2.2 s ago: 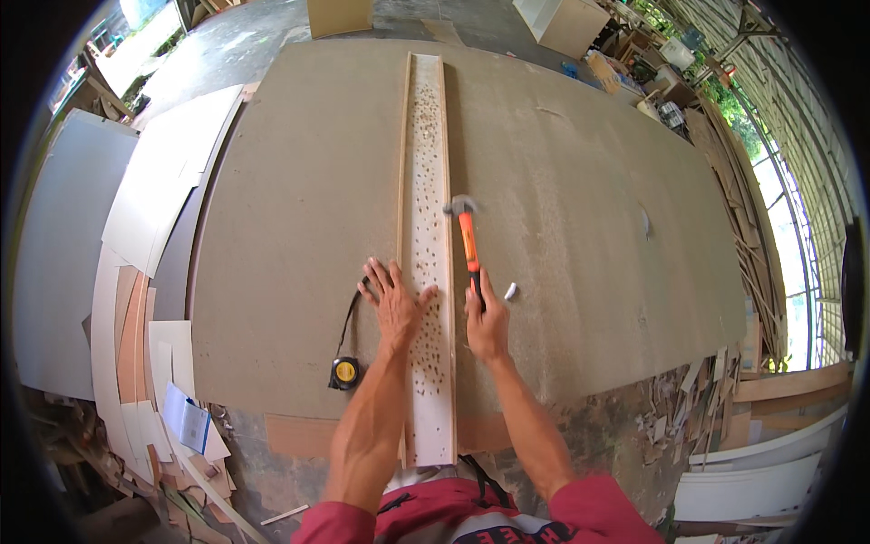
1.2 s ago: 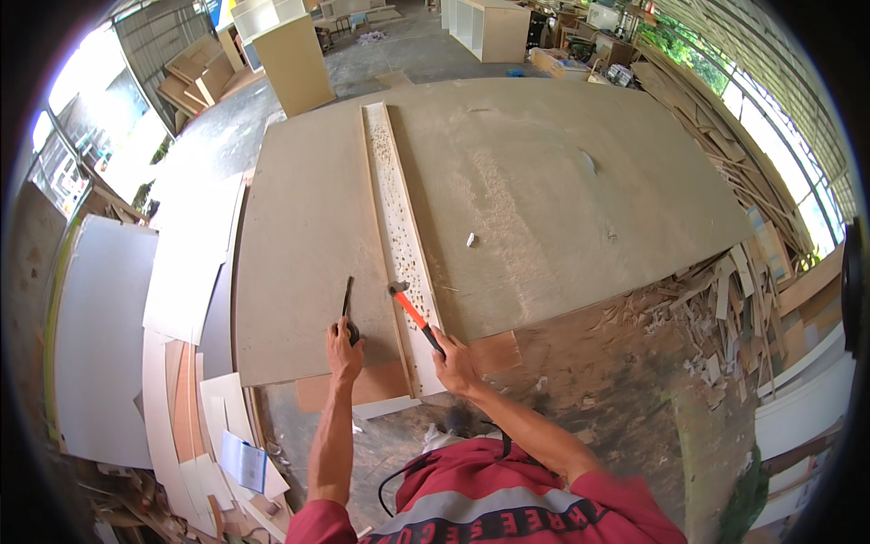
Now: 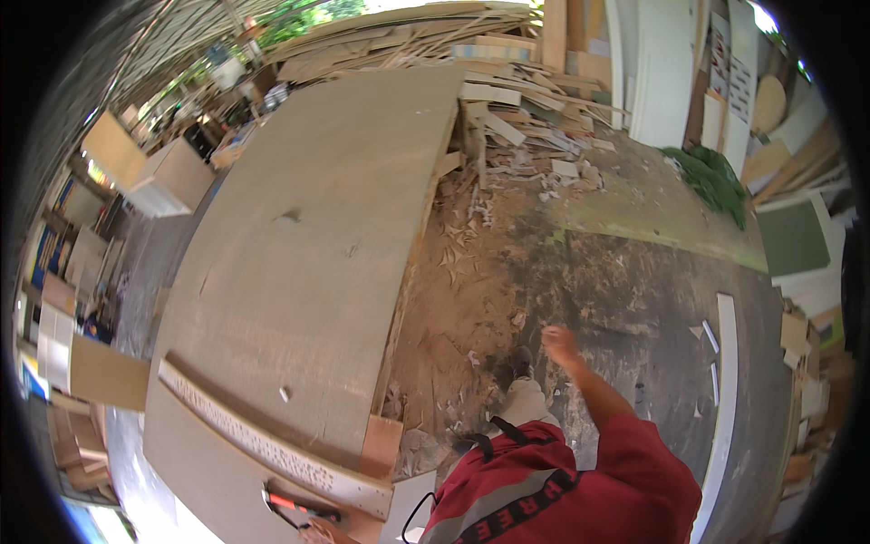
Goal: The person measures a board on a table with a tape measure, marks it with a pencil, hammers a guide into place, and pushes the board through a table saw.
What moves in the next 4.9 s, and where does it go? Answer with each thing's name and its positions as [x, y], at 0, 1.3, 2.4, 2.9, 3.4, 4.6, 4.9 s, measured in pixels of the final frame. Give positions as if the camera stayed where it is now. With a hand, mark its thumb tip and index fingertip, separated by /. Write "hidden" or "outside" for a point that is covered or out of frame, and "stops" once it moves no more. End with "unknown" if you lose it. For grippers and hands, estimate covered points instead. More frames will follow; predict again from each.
long white laminated board: hidden [466, 79] [466, 79] [470, 81] [468, 71] [497, 19] [510, 12]
left hand: [307, 515]/[297, 528] [449, 129]/[428, 121] [454, 113]/[432, 100] [460, 109]/[436, 97] [462, 110]/[436, 100] [461, 108]/[436, 97] [470, 93]/[448, 88]
right hand: [549, 342]/[548, 337] [616, 263]/[614, 267] [518, 104]/[520, 109] [517, 104]/[519, 110] [513, 90]/[514, 94] [541, 40]/[539, 45] [563, 44]/[562, 48]

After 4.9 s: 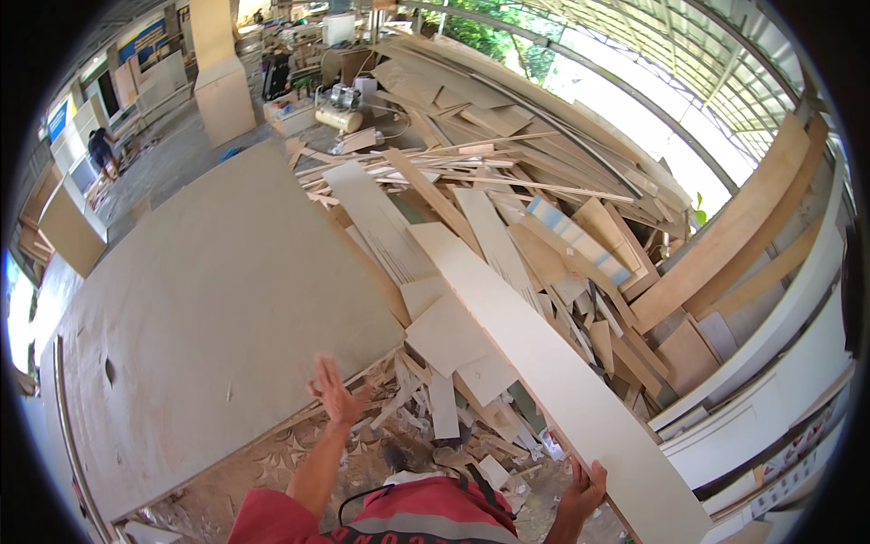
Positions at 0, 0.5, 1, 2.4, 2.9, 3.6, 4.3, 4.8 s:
long white laminated board: [555, 370] [549, 448] [519, 403] [193, 509] [162, 483] [145, 465] [133, 473] [133, 474]
left hand: [370, 386]/[336, 358] [473, 355]/[485, 358] [536, 423]/[527, 410] [221, 535]/[219, 532] [171, 503]/[170, 499] [152, 481]/[162, 491] [113, 493]/[112, 508] [110, 487]/[111, 505]
right hand: [599, 463]/[598, 454] outside/[574, 542] [629, 536]/[629, 524] [357, 475]/[352, 468] [267, 457]/[268, 450] [224, 432]/[231, 430] [227, 442]/[238, 447] [225, 419]/[249, 418]

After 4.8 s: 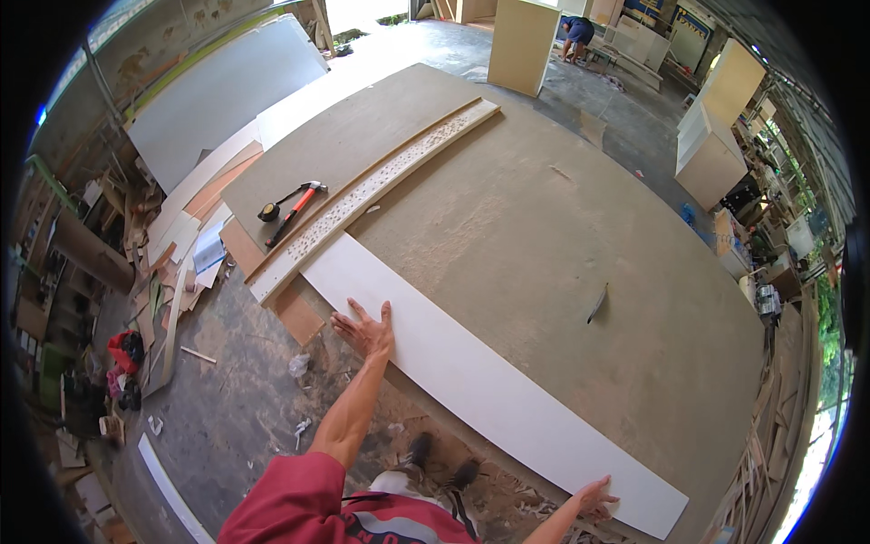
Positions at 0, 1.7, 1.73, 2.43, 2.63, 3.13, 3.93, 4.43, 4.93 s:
long white laminated board: [478, 385] [503, 353] [504, 353] [523, 336] [527, 335] [521, 335] [524, 332] [526, 329] [528, 325]
right hand: [608, 477]/[620, 500] [628, 433]/[640, 458] [628, 432]/[640, 457] [633, 424]/[645, 449] [635, 419]/[646, 445] [639, 412]/[650, 438] unknown

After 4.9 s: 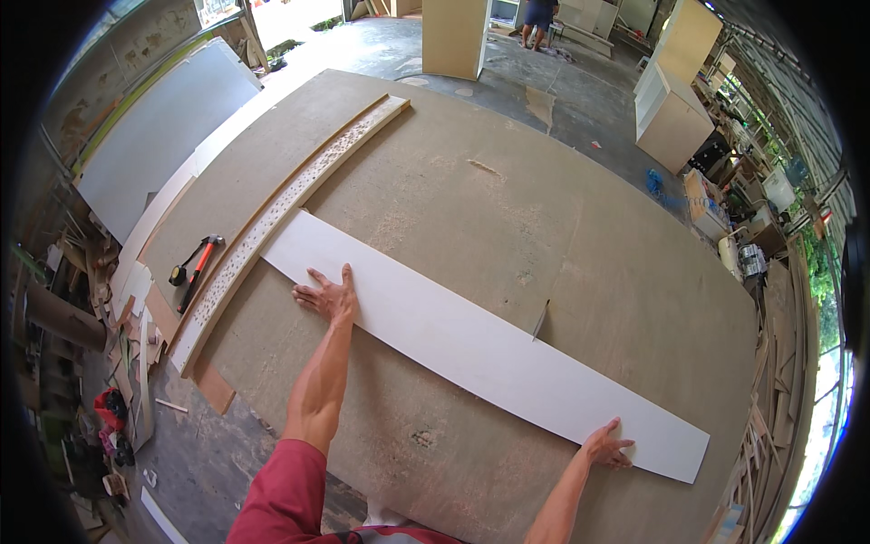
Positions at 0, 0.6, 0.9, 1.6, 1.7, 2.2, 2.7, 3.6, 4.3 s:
long white laminated board: [473, 348] [475, 345] [475, 343] [480, 341] [475, 341] [482, 343] [467, 325] hidden [451, 308]

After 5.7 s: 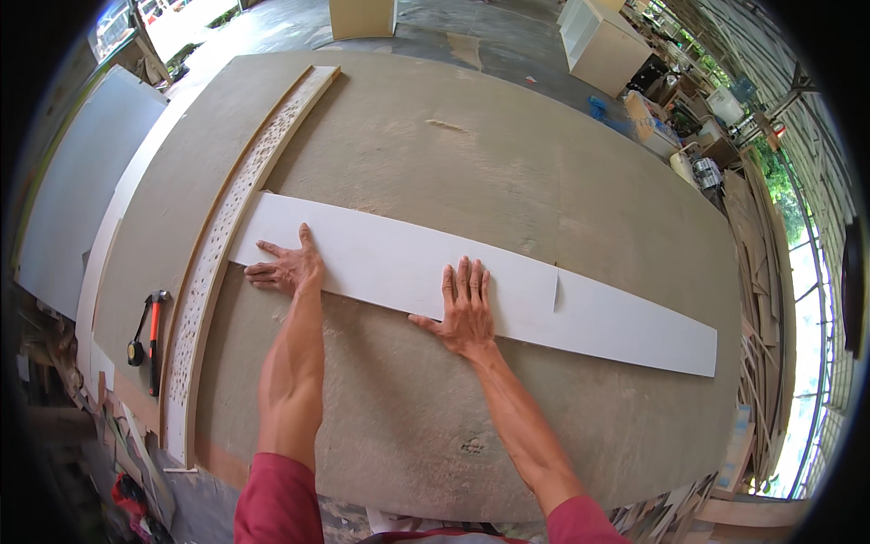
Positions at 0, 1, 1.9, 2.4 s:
long white laminated board: [465, 284] hidden [419, 223] [426, 186]

